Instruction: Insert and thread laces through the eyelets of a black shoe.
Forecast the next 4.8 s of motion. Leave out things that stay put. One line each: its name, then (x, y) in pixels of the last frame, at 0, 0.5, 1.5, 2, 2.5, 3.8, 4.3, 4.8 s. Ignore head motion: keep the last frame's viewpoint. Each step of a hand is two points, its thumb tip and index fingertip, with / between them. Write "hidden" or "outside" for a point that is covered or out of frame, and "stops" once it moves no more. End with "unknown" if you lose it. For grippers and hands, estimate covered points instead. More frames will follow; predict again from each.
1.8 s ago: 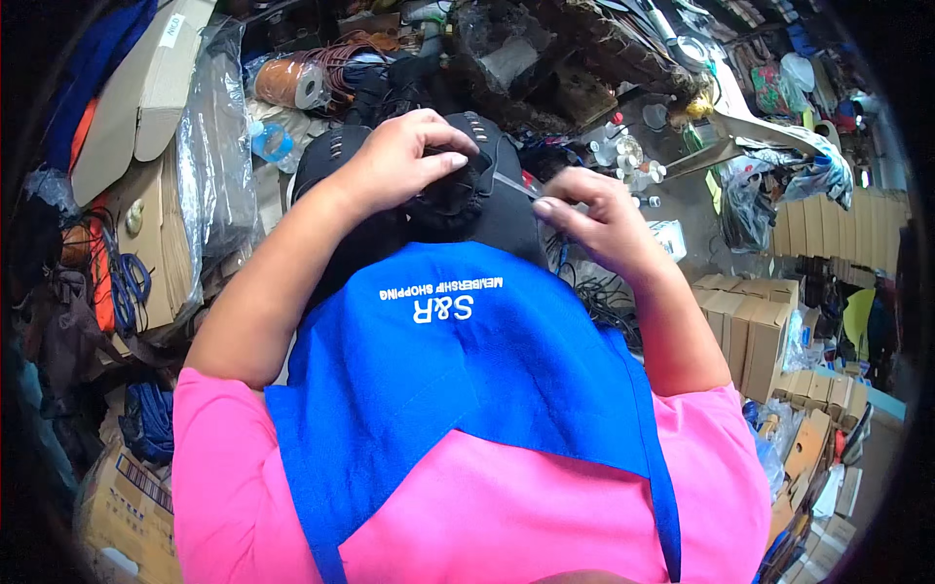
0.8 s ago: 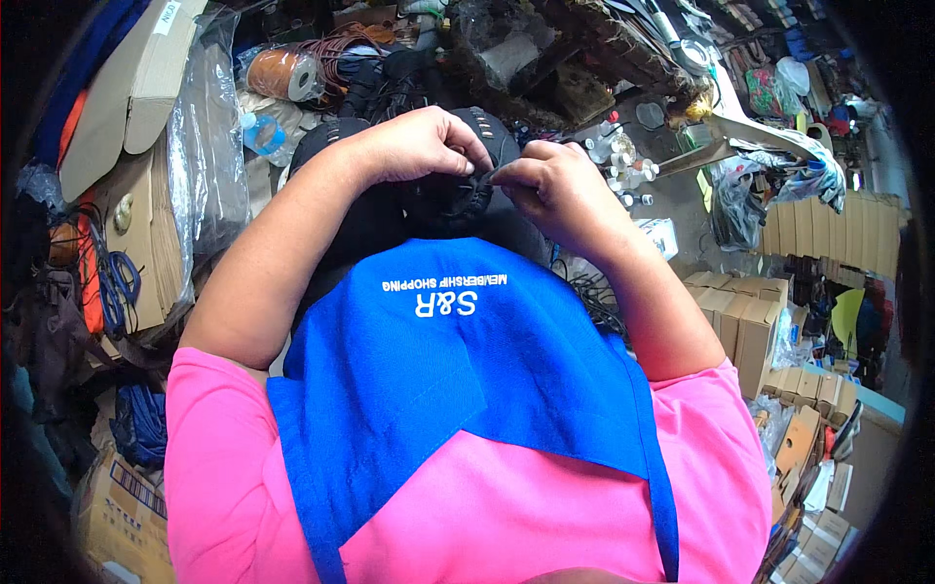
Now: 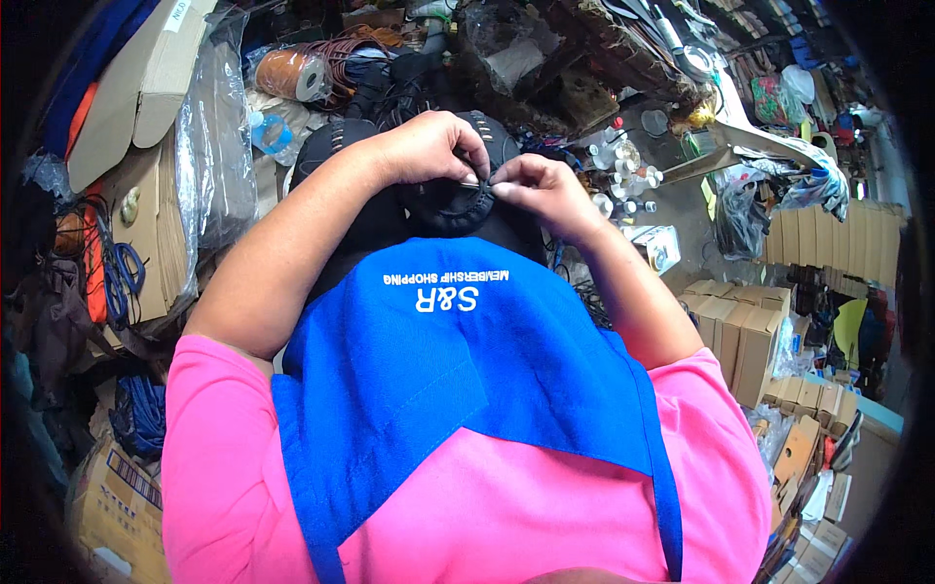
thin black lace: (485, 184) (474, 188) (471, 190) (474, 190) (466, 187) (460, 188) (456, 181) (464, 181)
left hand: (465, 188)/(483, 173) (403, 204)/(436, 174) (441, 193)/(457, 181) (441, 201)/(463, 185) (437, 200)/(451, 179) (419, 199)/(424, 186) (407, 160)/(410, 148) (426, 166)/(436, 147)
right hand: (495, 194)/(490, 185) (511, 213)/(493, 194) (512, 196)/(491, 189) (512, 201)/(488, 187) (501, 203)/(487, 184) (493, 193)/(497, 192) stops

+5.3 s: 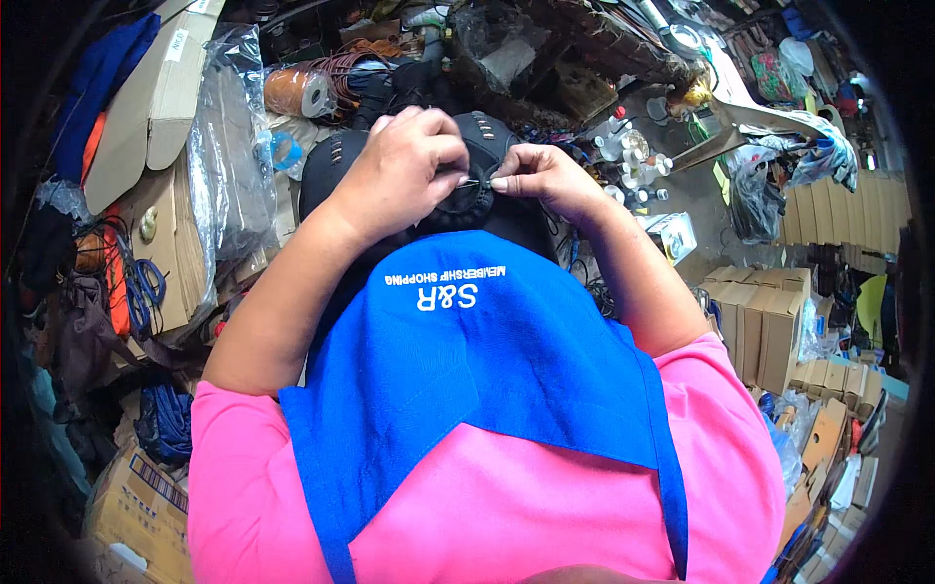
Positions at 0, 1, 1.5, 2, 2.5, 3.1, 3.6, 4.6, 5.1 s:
black shoe: (462, 196) (465, 171) (468, 173) (442, 175) (442, 175) (442, 175) (447, 190) (452, 196) (450, 202)
thin black lace: (476, 182) (506, 177) (497, 163) (506, 174) (467, 182) (493, 179) (487, 166) (480, 182) (470, 177)
left hand: (454, 177)/(452, 166) (457, 181)/(458, 173) (452, 185)/(452, 177) (289, 204)/(296, 193) (342, 188)/(348, 199) (239, 205)/(237, 176) (464, 175)/(464, 165) (461, 190)/(483, 179) (457, 200)/(476, 183)
right hand: (496, 188)/(500, 187) (533, 211)/(533, 204) (524, 179)/(522, 169) (589, 177)/(587, 175) (566, 141)/(547, 164) (615, 201)/(601, 186) (513, 162)/(501, 155) (507, 199)/(494, 187) (507, 189)/(490, 191)

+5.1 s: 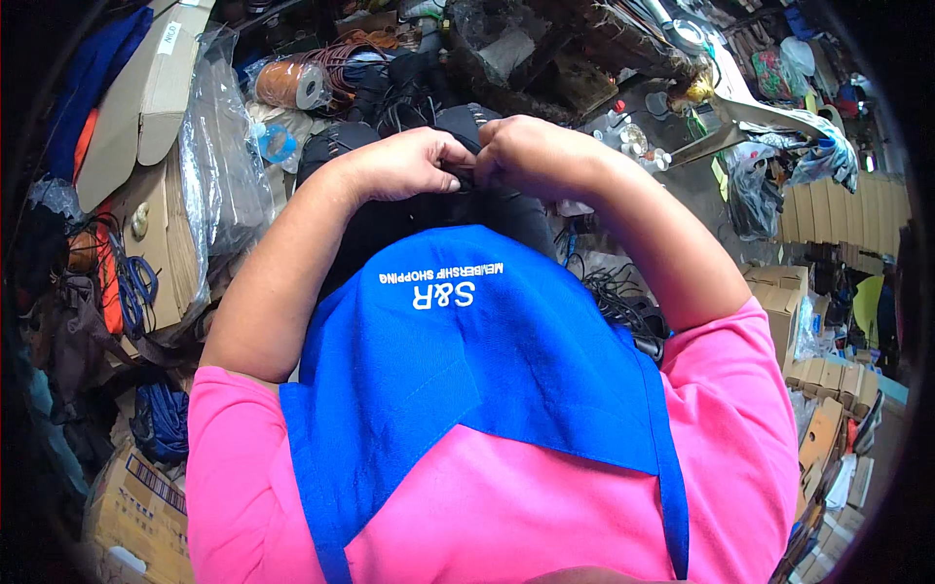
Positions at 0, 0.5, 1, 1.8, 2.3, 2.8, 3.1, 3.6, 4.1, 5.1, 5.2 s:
black shoe: (447, 196) (456, 180) (441, 172) (441, 172) (441, 172) (450, 172) (442, 162) (448, 163) (452, 190) stops
thin black lace: (467, 171) (474, 176) (497, 174) (441, 182) (398, 140) (443, 146) (489, 189) (493, 194) (488, 184) stops
left hand: (455, 194)/(474, 176) (451, 177)/(437, 157) (395, 210)/(394, 197) (319, 93)/(310, 143) (375, 193)/(379, 168) (428, 219)/(423, 183) (463, 230)/(460, 204) (456, 228)/(446, 206) (468, 173)/(480, 166) (461, 181)/(480, 170) (461, 181)/(479, 170)
right hand: (505, 183)/(488, 185) (493, 183)/(503, 175) (630, 146)/(604, 137) (571, 228)/(593, 237) (552, 129)/(546, 103) (484, 173)/(507, 186) (488, 178)/(511, 175) (524, 206)/(548, 211) (522, 199)/(509, 185) (512, 185)/(495, 177) (508, 186)/(491, 178)

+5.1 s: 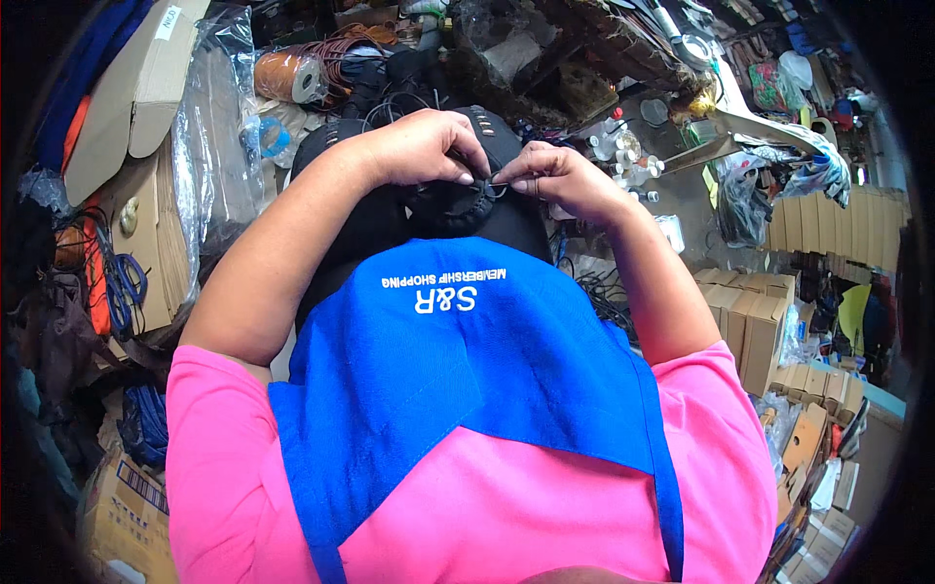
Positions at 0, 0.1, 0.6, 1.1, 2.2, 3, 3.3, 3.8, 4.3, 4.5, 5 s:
black shoe: (454, 196) (453, 195) (453, 183) (458, 182) (460, 180) (463, 183) (461, 180) (462, 178) (456, 182) (456, 188) (457, 177)
thin black lace: (489, 185) (488, 185) (468, 185) (467, 190) (472, 191) (477, 188) (474, 189) (476, 186) (477, 186) (477, 187) (470, 186)
left hand: (464, 185)/(483, 174) (464, 185)/(482, 174) (404, 175)/(445, 152) (434, 201)/(442, 190) (430, 196)/(450, 185) (438, 181)/(461, 181) (435, 197)/(458, 189) (442, 193)/(460, 185) (442, 189)/(462, 182) (444, 187)/(464, 183) (445, 195)/(455, 178)
right hand: (515, 191)/(498, 182) (511, 191)/(494, 182) (512, 217)/(495, 193) (512, 222)/(489, 194) (513, 196)/(492, 188) (511, 201)/(487, 188) (513, 206)/(489, 190) (511, 205)/(488, 188) (512, 204)/(488, 187) (512, 205)/(487, 190) (493, 199)/(480, 181)

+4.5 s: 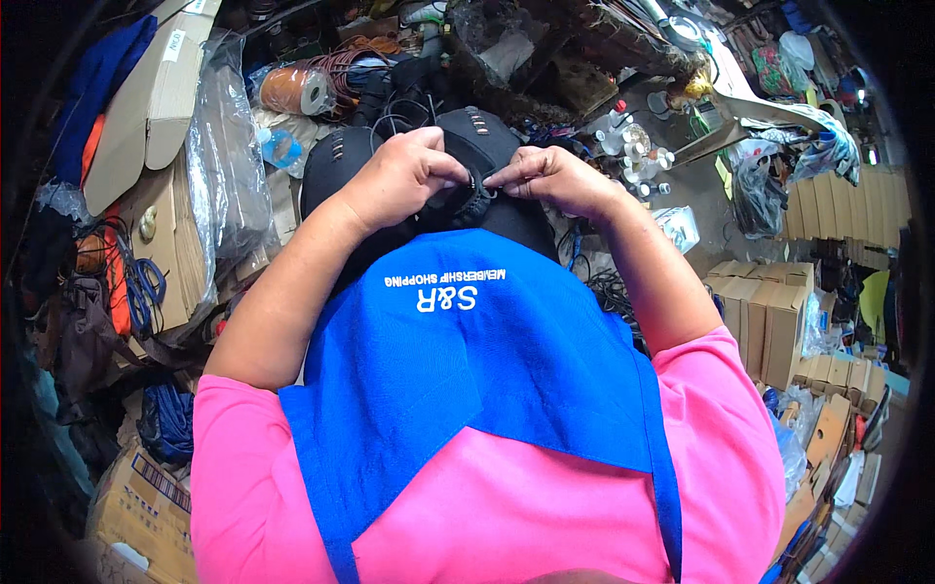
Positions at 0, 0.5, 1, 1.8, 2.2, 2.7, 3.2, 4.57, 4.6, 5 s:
black shoe: (456, 184) (457, 174) (449, 171) (455, 173) (462, 164) (471, 187) (435, 183) stops
thin black lace: (478, 182) (471, 182) (472, 175) (504, 199) (508, 181) (472, 178) (468, 184) (457, 188) (458, 185) (440, 181)
left hand: (445, 184)/(464, 178) (446, 191)/(455, 175) (435, 187)/(429, 181) (461, 184)/(447, 177) (489, 195)/(452, 188) (452, 186)/(449, 176) (367, 213)/(375, 204) (359, 215)/(359, 228) (326, 217)/(327, 220) (141, 216)/(139, 208)
right hand: (513, 198)/(487, 185) (494, 193)/(481, 176) (508, 179)/(510, 176) (545, 247)/(549, 241) (524, 211)/(532, 201) (508, 190)/(498, 180) (565, 188)/(556, 180) (578, 161)/(535, 162) (579, 174)/(552, 172) (639, 211)/(635, 199)

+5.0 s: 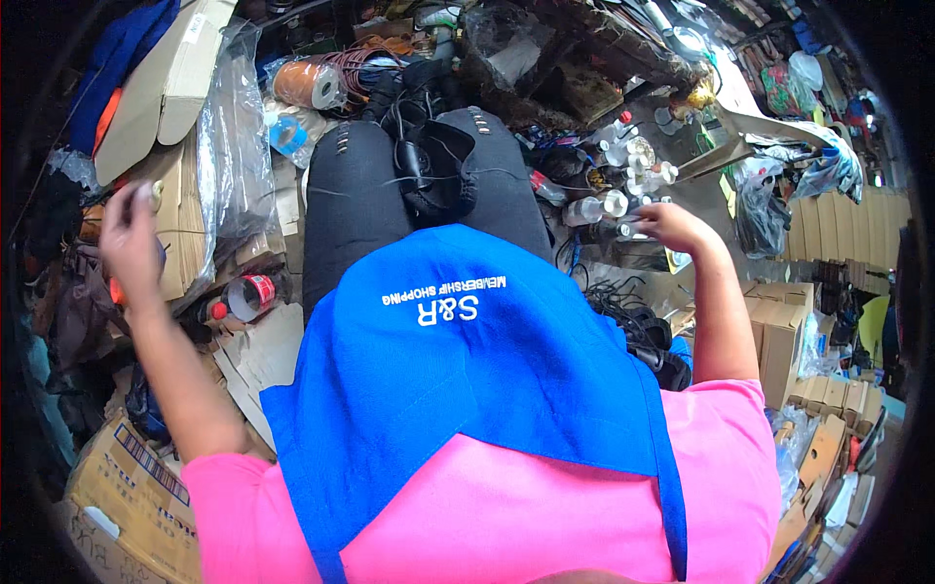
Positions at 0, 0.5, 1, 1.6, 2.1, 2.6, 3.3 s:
black shoe: (434, 171) (442, 191) (451, 191) (449, 193) (437, 171) (437, 171) (450, 166)
thin black lace: (438, 177) (480, 169) (471, 179) (465, 179) (491, 166) (450, 177) (440, 143)
left hand: (148, 191)/(146, 183) (458, 171)/(460, 159) (453, 178)/(472, 169) (451, 189)/(478, 175) (352, 210)/(338, 214) (297, 100)/(294, 145) (405, 120)/(380, 112)
right hand: (637, 221)/(634, 209) (509, 163)/(497, 156) (505, 189)/(489, 178) (503, 177)/(487, 180) (661, 128)/(637, 132) (595, 219)/(607, 224) (476, 169)/(498, 168)

